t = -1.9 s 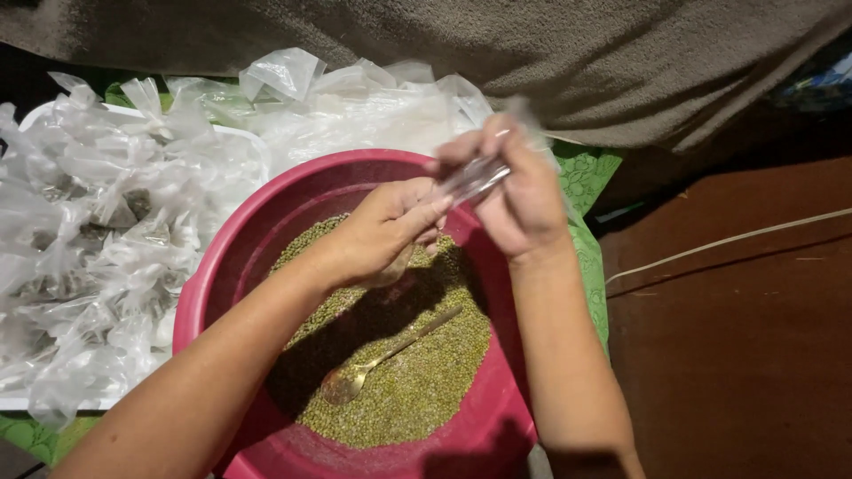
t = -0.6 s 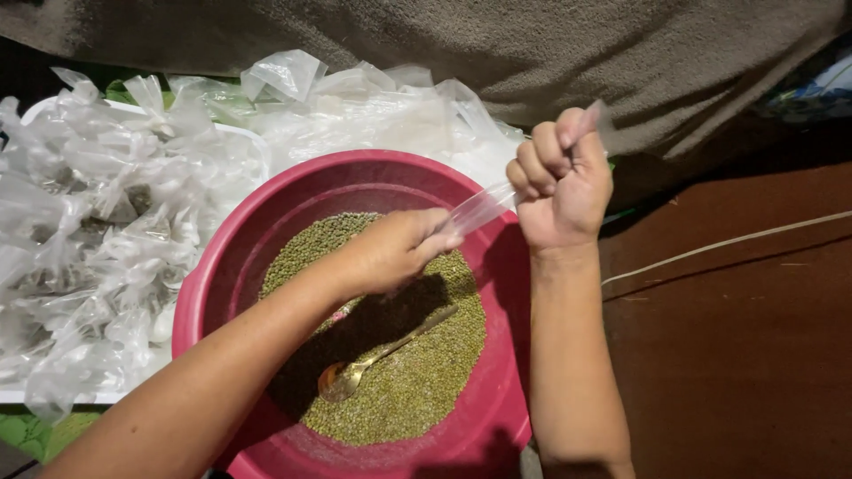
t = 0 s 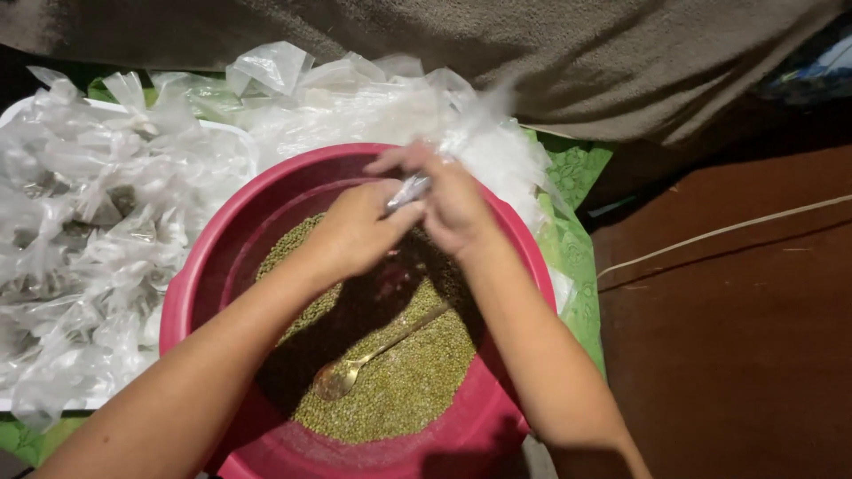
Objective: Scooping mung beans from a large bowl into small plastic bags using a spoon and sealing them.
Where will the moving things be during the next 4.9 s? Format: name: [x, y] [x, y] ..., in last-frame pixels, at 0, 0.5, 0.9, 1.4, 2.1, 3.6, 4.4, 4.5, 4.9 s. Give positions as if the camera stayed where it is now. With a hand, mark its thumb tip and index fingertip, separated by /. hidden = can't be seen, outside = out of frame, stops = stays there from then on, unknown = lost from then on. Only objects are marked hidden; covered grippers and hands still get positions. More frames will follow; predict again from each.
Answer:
small clear plastic bag: [406, 197] [443, 206] [357, 171] [386, 199] [332, 179] [383, 161] [391, 163] [390, 164] [298, 141]
left hand: [421, 220]/[414, 226] [419, 232]/[403, 242] [365, 136]/[352, 121] [396, 205]/[392, 199] [333, 116]/[338, 102] [391, 163]/[387, 164] [394, 188]/[390, 169] [393, 189]/[392, 161] [325, 164]/[309, 140]
right hand: [402, 160]/[377, 157] [545, 100]/[510, 134] [381, 172]/[357, 167] [406, 157]/[411, 157] [328, 206]/[333, 227] [396, 168]/[391, 162] [393, 168]/[390, 158] [396, 169]/[391, 166] [493, 146]/[485, 135]

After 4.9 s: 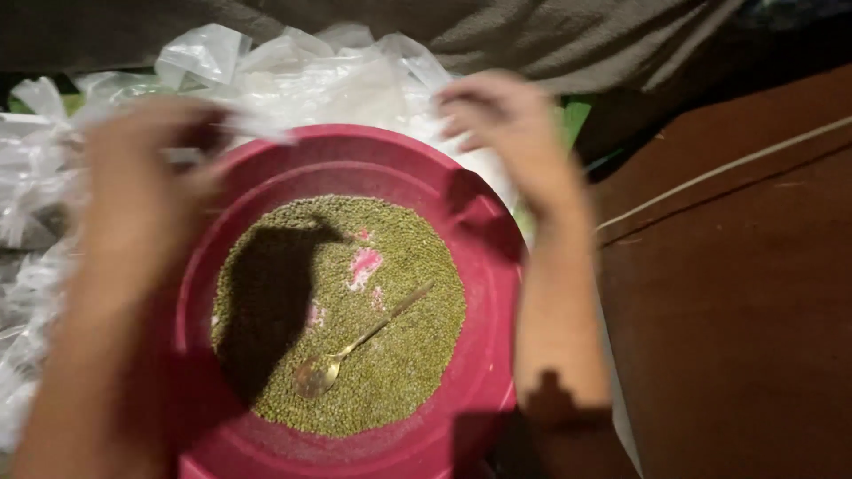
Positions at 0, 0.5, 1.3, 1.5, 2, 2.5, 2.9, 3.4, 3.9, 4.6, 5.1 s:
gold metal spoon: [353, 345] [353, 345] [353, 345] [353, 345] [353, 345] [353, 345] [353, 345] [353, 311] [403, 287] [453, 157] [456, 151]
small clear plastic bag: hidden [512, 176] [472, 119] [369, 124] [340, 215] [367, 254] [297, 215] [311, 177] [328, 214] [349, 221] [352, 215]
left hand: [268, 152]/[247, 127] [118, 181]/[84, 153] [423, 142]/[428, 169] [396, 122]/[403, 136] [307, 128]/[321, 134] [359, 155]/[341, 98] [308, 147]/[299, 127] [332, 149]/[319, 136] [363, 196]/[349, 168] [379, 221]/[376, 187] [377, 219]/[371, 188]
right hand: [448, 111]/[438, 99] [498, 195]/[509, 172] [483, 87]/[489, 96] [394, 226]/[404, 219] [391, 314]/[395, 309] [472, 280]/[433, 232] [380, 232]/[375, 220] [384, 310]/[388, 309] [446, 280]/[439, 287] [520, 165]/[499, 154] [525, 159]/[506, 150]

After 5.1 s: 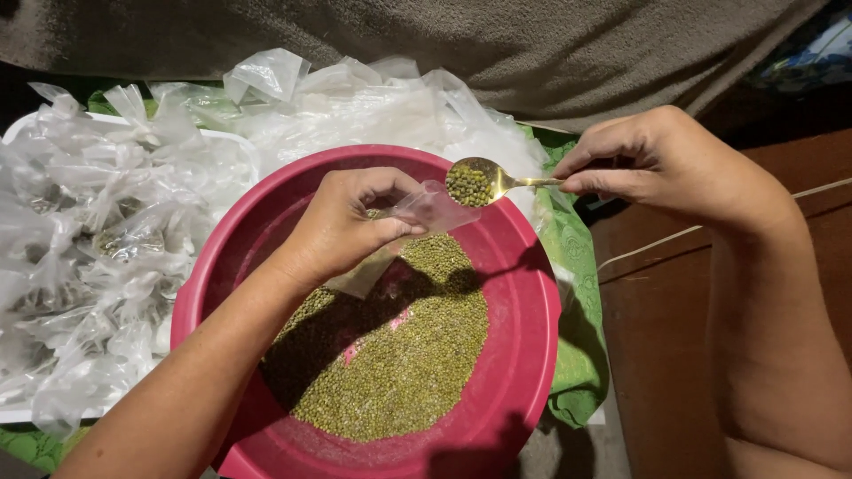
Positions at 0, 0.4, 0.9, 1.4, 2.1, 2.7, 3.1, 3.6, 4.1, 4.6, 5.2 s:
gold metal spoon: [516, 182] [487, 177] [449, 320] [495, 235] [432, 279] [363, 317] stops
small clear plastic bag: [403, 230] [403, 231] [370, 202] [392, 203] [387, 204] [383, 206] [422, 163] [429, 167] [449, 183] [446, 205] [372, 207]
left hand: [425, 236]/[424, 208] [430, 224]/[431, 184] [396, 187]/[388, 142] [410, 205]/[408, 152] [394, 197]/[399, 144] [422, 224]/[421, 166] [419, 188]/[412, 217] [408, 201]/[415, 222] [436, 200]/[417, 228] [438, 232]/[403, 230] [396, 179]/[379, 198]
right hand: [568, 192]/[549, 183] [528, 183]/[528, 180] [480, 313]/[478, 315] [538, 246]/[529, 241] [455, 282]/[449, 274] [422, 177]/[423, 171] [510, 69]/[514, 75] [569, 73]/[526, 63] [500, 110]/[477, 160] [576, 97]/[544, 146] [410, 179]/[412, 181]

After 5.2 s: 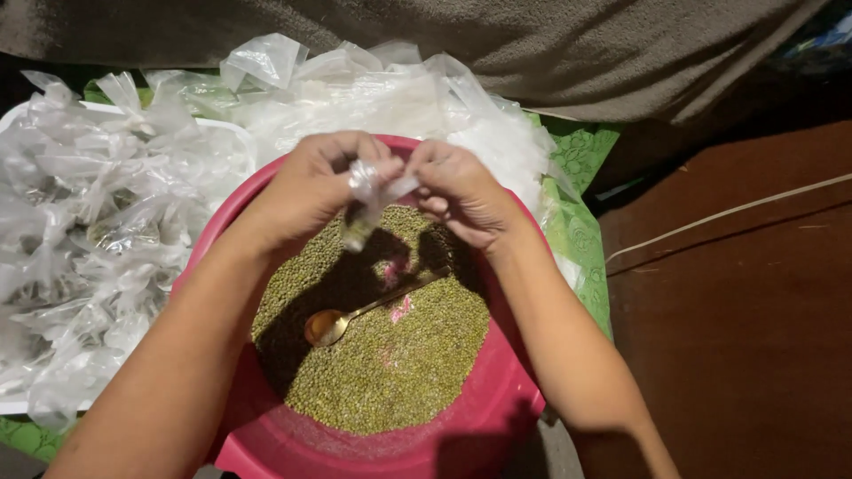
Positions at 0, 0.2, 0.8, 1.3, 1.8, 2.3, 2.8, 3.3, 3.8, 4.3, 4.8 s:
small clear plastic bag: [369, 197] [391, 193] [406, 166] [377, 169] [394, 172] [388, 170] [370, 166] hidden hidden hidden hidden
small clear plastic bag: hidden hidden hidden hidden hidden hidden hidden hidden hidden [539, 145] [403, 156]
left hand: [392, 167]/[374, 187] [407, 184]/[384, 183] [411, 172]/[417, 152] [378, 161]/[386, 150] [393, 156]/[407, 153] [396, 200]/[395, 169] [367, 200]/[353, 176] unknown
right hand: [408, 168]/[410, 170] [416, 156]/[422, 152] [472, 128]/[473, 120] [383, 186]/[383, 165] [405, 165]/[407, 156] [400, 171]/[395, 160] [413, 172]/[409, 154] [376, 242]/[361, 219] [569, 180]/[553, 152] [552, 139]/[547, 137] [422, 144]/[419, 147]

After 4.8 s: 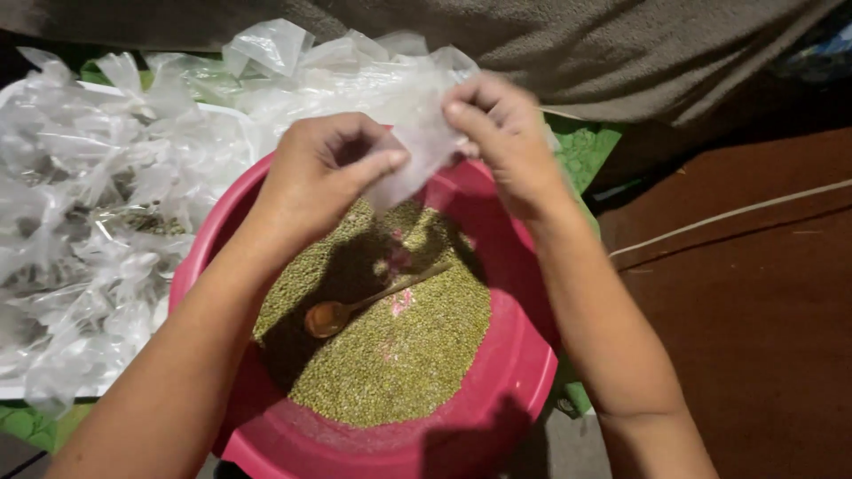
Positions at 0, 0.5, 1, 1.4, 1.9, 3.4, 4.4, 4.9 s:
gold metal spoon: [365, 302] [374, 307] [430, 338] [540, 172] [522, 118] [445, 216] [456, 213] [372, 295]
small clear plastic bag: [415, 149] [369, 150] [387, 164] [403, 173] [406, 174] [369, 152] [380, 162] [382, 180]
left hand: [404, 156]/[403, 157] [381, 153]/[366, 112] [402, 172]/[391, 115] [414, 187]/[414, 124] [416, 190]/[415, 123] [382, 150]/[368, 68] [387, 152]/[356, 47] [386, 169]/[378, 76]
right hand: [434, 137]/[432, 140] [390, 302]/[394, 298] [445, 331]/[446, 332] [585, 186]/[563, 171] [571, 129]/[556, 116] [480, 223]/[464, 210] [492, 227]/[475, 216] [415, 149]/[414, 135]

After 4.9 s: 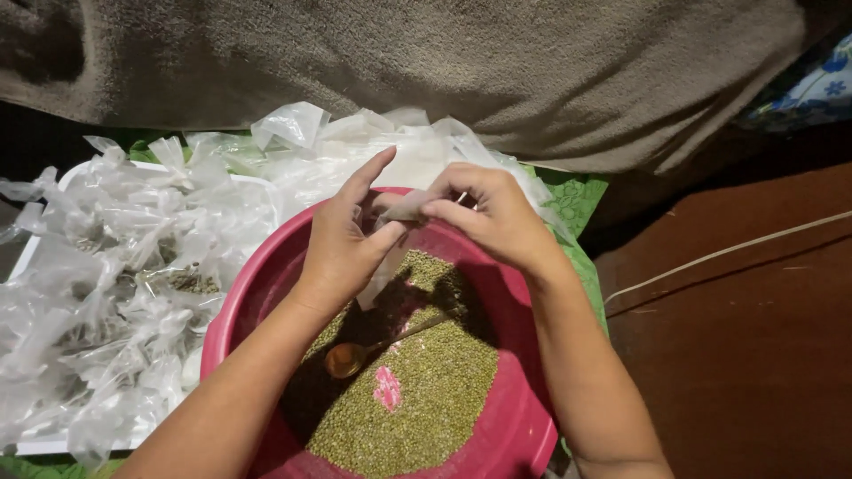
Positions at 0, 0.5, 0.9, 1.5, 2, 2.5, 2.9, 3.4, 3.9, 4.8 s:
small clear plastic bag: [393, 237] [399, 228] [412, 226] [420, 219] [438, 186] [427, 213] [424, 216] [455, 245] [373, 208] [386, 222]
left hand: [396, 227]/[388, 151] [414, 212]/[430, 179] [437, 233]/[449, 218] [437, 238]/[444, 252] [411, 232]/[414, 246] [411, 230]/[414, 252] [420, 244]/[418, 259] [429, 277]/[411, 290] [363, 175]/[362, 191] [398, 220]/[401, 208]
right hand: [421, 210]/[420, 199] [424, 188]/[422, 193] [427, 195]/[431, 202] [439, 191]/[438, 208] [510, 150]/[481, 140] [435, 179]/[404, 192] [417, 187]/[392, 211] [544, 137]/[504, 175] [427, 194]/[409, 211] [412, 198]/[414, 191]

